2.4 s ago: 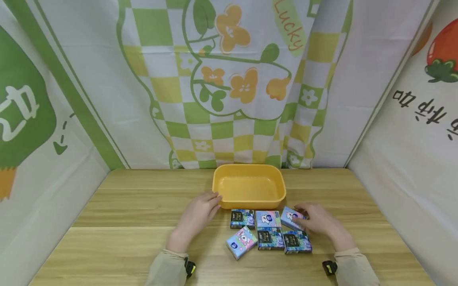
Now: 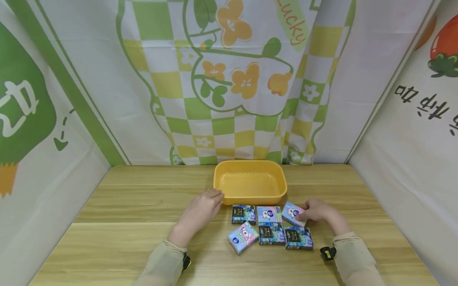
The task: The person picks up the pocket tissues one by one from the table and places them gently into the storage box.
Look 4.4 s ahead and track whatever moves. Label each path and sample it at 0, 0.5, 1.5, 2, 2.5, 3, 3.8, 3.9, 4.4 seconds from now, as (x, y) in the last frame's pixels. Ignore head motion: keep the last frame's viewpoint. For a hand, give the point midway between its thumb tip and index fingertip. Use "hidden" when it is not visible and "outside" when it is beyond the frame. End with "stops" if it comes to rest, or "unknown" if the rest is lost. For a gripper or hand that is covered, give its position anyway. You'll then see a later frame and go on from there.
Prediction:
light blue cartoon tissue pack: (295, 214) (295, 214) (296, 210) (298, 204) (298, 198) (290, 191) (275, 182) (273, 181) (267, 176)
right hand: (291, 216) (291, 213) (293, 207) (296, 203) (295, 193) (288, 185) (273, 175) (272, 174) (267, 173)

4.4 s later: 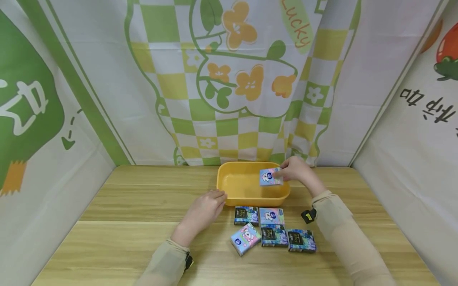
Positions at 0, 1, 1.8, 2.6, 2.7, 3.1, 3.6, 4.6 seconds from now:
light blue cartoon tissue pack: (270, 177) (259, 172) (248, 174) (241, 172) (241, 172) (237, 175) stops
right hand: (270, 175) (256, 170) (245, 168) (239, 165) (238, 166) (238, 165) (235, 168) (235, 172)

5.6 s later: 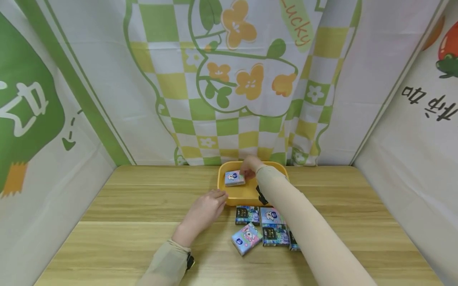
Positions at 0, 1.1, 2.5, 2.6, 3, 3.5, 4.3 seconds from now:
right hand: (235, 173) (234, 171) (243, 170) (244, 170) (245, 173) (249, 179) (254, 194)

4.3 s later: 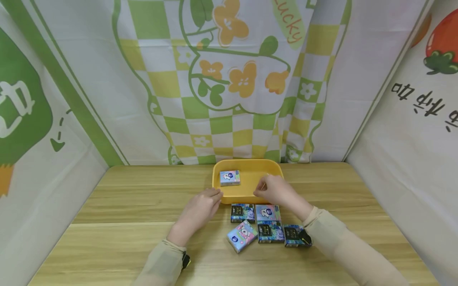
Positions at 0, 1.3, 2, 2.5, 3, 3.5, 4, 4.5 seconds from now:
right hand: (249, 191) (270, 205) (268, 209) (269, 213) stops

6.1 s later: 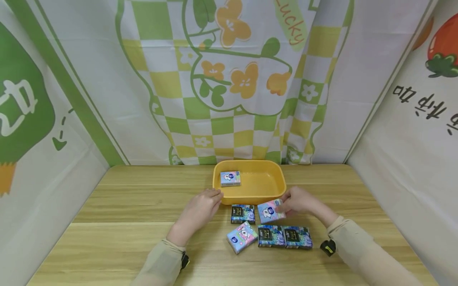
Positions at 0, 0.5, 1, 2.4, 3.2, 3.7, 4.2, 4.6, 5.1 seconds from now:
light blue cartoon tissue pack: (271, 211) (271, 205) (271, 202) (266, 181) (263, 173) (260, 173) (259, 174) stops
right hand: (272, 208) (271, 201) (270, 197) (265, 177) (261, 170) (259, 169) (256, 170) (255, 170) (253, 172)

